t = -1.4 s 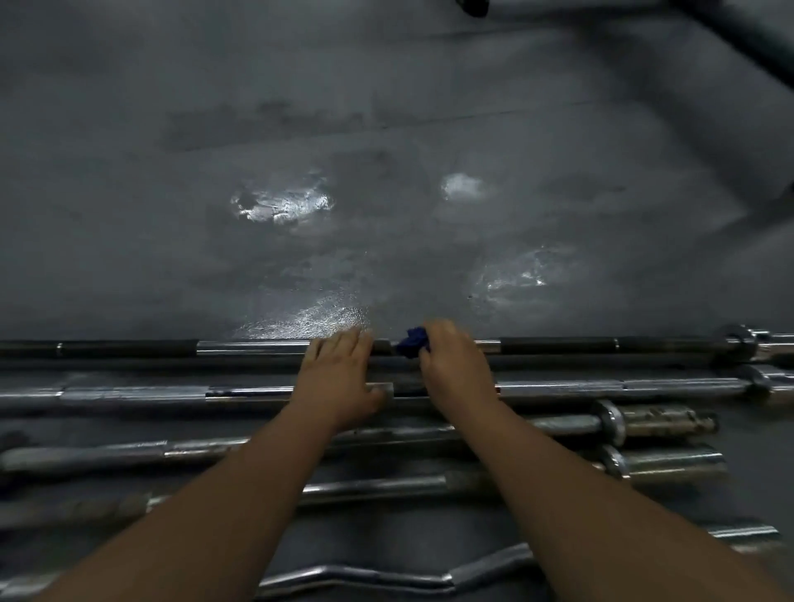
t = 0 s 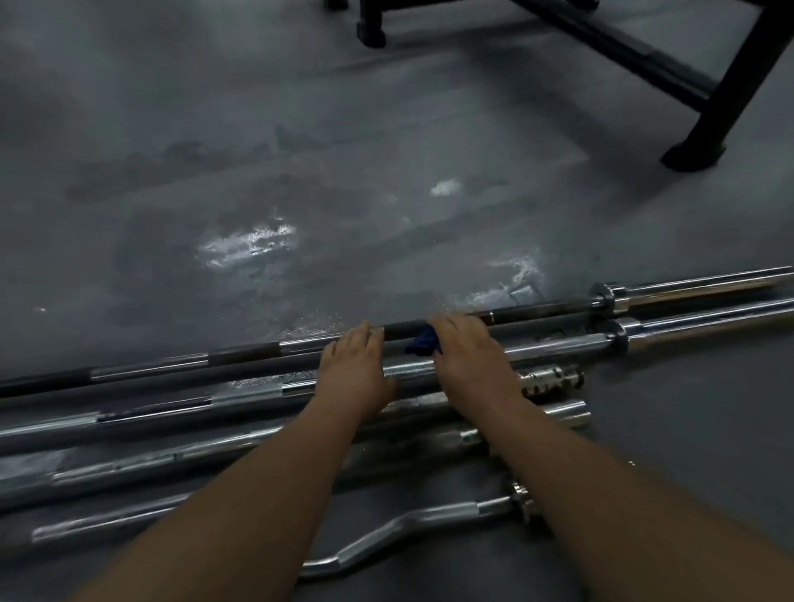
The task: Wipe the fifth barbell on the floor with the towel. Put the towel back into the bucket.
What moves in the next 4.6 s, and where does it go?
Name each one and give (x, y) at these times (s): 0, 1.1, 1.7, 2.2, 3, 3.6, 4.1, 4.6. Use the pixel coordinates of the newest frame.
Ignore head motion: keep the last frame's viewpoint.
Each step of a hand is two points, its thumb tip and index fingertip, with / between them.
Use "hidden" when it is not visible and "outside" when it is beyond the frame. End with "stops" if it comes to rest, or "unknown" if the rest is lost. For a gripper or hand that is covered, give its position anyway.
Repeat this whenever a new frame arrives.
small blue towel: (424, 339) (444, 318) (488, 294) (407, 321) (397, 330) hidden hidden hidden
left hand: (396, 374)/(379, 320) (390, 338)/(380, 314) (393, 326)/(381, 312) (396, 354)/(381, 322) (364, 356)/(347, 271) unknown
right hand: (435, 346)/(431, 325) (459, 329)/(450, 303) (497, 295)/(499, 293) (421, 322)/(417, 320) (425, 363)/(411, 297) unknown

